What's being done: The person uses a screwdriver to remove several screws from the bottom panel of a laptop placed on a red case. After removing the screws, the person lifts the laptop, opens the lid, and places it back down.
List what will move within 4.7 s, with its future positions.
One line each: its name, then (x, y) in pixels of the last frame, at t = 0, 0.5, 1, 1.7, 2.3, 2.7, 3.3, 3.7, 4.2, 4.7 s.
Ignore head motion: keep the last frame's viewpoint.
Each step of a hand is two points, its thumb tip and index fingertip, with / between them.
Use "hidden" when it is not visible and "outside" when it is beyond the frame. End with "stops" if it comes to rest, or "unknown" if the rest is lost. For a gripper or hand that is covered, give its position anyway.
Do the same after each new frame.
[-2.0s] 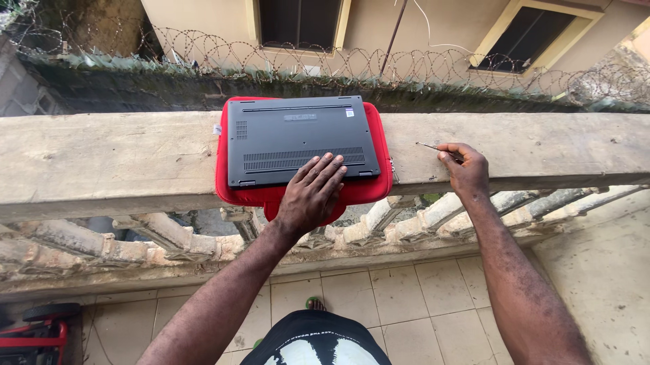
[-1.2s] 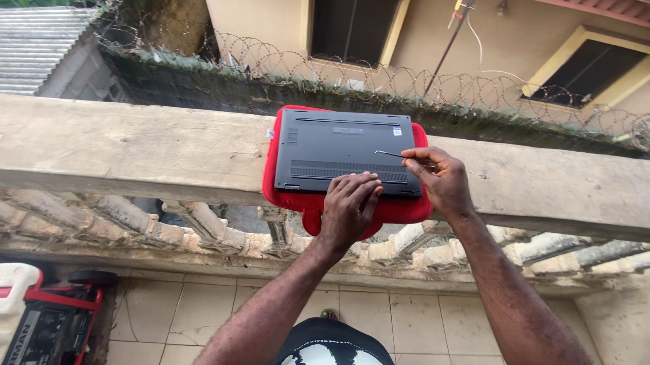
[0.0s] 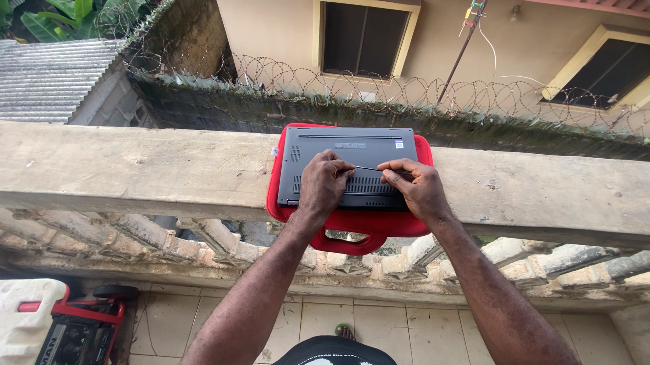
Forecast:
small screwdriver: (384, 170) (382, 172) (381, 172) (381, 165) (385, 165) (386, 164) (387, 163) (385, 165) (374, 165) (357, 157)
right hand: (387, 174)/(381, 169) (383, 174)/(378, 171) (383, 173)/(378, 170) (381, 169)/(377, 164) (385, 169)/(380, 163) (386, 167)/(382, 162) (388, 166)/(383, 161) (386, 168)/(381, 163) (375, 167)/(374, 165) (360, 156)/(361, 159)

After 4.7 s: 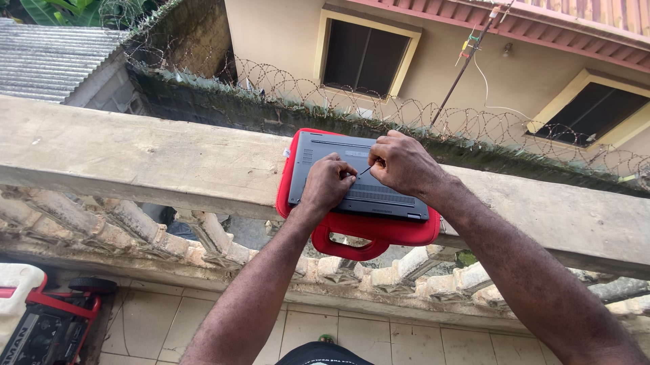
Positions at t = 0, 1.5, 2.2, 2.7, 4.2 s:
right hand: (377, 165)/(378, 168) (355, 164)/(360, 151) (348, 155)/(356, 147) (351, 164)/(357, 155) (355, 149)/(363, 142)

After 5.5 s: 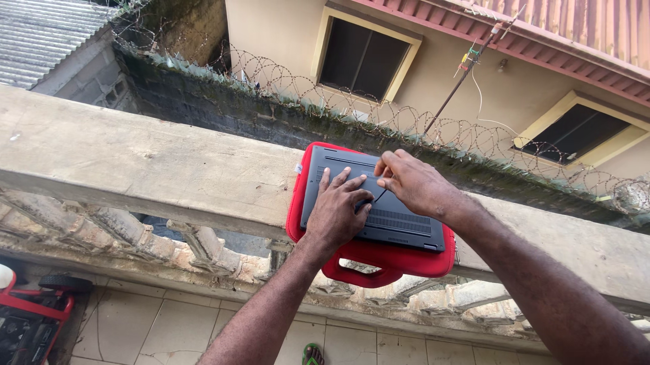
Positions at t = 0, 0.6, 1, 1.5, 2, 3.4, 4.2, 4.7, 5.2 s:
small screwdriver: (385, 190) (381, 193) (383, 192) (383, 192) (381, 194) (387, 188) (475, 257) (512, 229) (503, 223)
left hand: (369, 207)/(370, 198) (369, 208)/(370, 198) (369, 208)/(370, 199) (369, 207)/(371, 199) (368, 209)/(369, 198) (369, 210)/(372, 202) (367, 209)/(377, 200) (379, 211)/(380, 195) (375, 206)/(382, 189)
right hand: (378, 179)/(382, 173) (372, 189)/(380, 180) (375, 187)/(388, 184) (377, 186)/(384, 181) (372, 184)/(375, 175) (378, 170)/(384, 168) (484, 243)/(478, 241) (506, 232)/(500, 226) (491, 229)/(493, 224)

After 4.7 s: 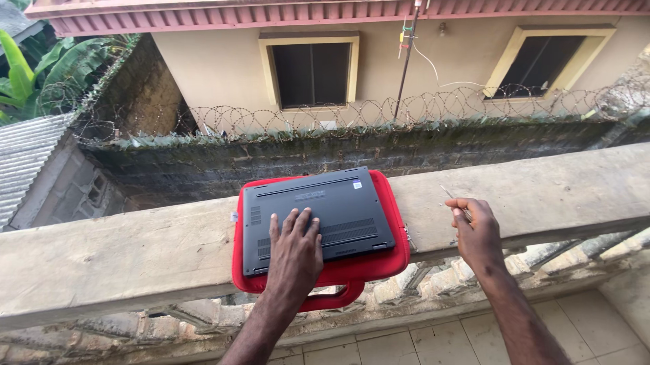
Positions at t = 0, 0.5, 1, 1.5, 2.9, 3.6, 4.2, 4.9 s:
small screwdriver: (459, 205) (452, 199) (428, 217) (390, 217) (376, 175) (379, 174) (381, 171) (402, 167)
left hand: (318, 239)/(316, 221) (312, 235)/(314, 215) (371, 227)/(370, 216) (396, 227)/(399, 219) (362, 174)/(363, 170) (364, 176)/(364, 175) stops
right hand: (453, 210)/(448, 206) (443, 210)/(445, 204) (424, 220)/(422, 222) (407, 223)/(394, 224) (367, 186)/(370, 174) (366, 186)/(371, 178) (368, 186)/(370, 176) (396, 169)/(390, 164)

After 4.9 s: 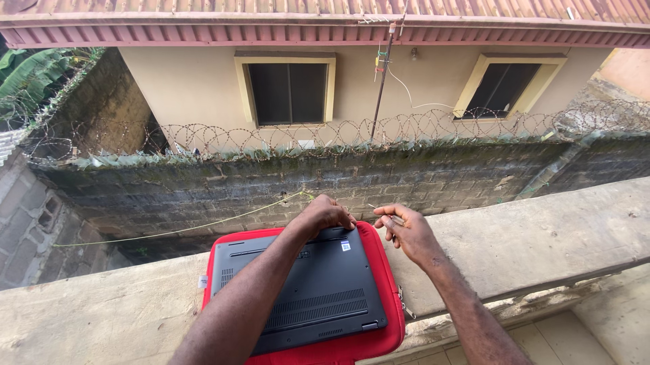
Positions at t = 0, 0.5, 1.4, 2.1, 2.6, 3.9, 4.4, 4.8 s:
small screwdriver: (389, 215) (373, 206) (367, 210) (360, 212) (361, 212) (360, 213) (363, 207) (401, 255)
right hand: (382, 219)/(376, 210) (364, 205)/(371, 212) (359, 211)/(370, 207) (354, 212)/(366, 208) (353, 212)/(364, 206) (350, 211)/(356, 202) (358, 204)/(364, 204) (400, 263)/(395, 256)

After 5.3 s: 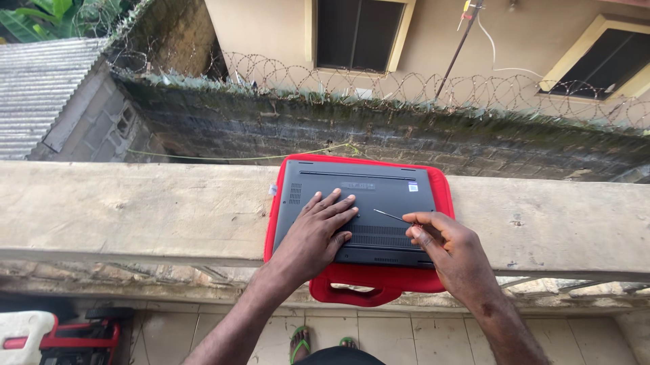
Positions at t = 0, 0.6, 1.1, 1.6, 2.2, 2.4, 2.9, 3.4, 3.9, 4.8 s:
small screwdriver: (406, 221) (436, 204) (451, 208) (405, 228) (398, 221) (397, 218) (402, 212) (395, 215) (386, 208) hidden
left hand: (350, 234)/(355, 209) (341, 270)/(344, 229) (357, 267)/(356, 226) (361, 271)/(354, 208) (365, 275)/(363, 212) (367, 275)/(362, 211) (362, 270)/(361, 212) (363, 267)/(358, 214) (361, 264)/(358, 211) (333, 267)/(330, 213)
right hand: (414, 231)/(407, 219) (443, 221)/(436, 208) (434, 219)/(445, 196) (402, 233)/(402, 224) (394, 223)/(394, 220) (394, 218)/(392, 217) (397, 213)/(396, 211) (391, 215)/(391, 216) (376, 212)/(382, 210) (358, 210)/(351, 189)

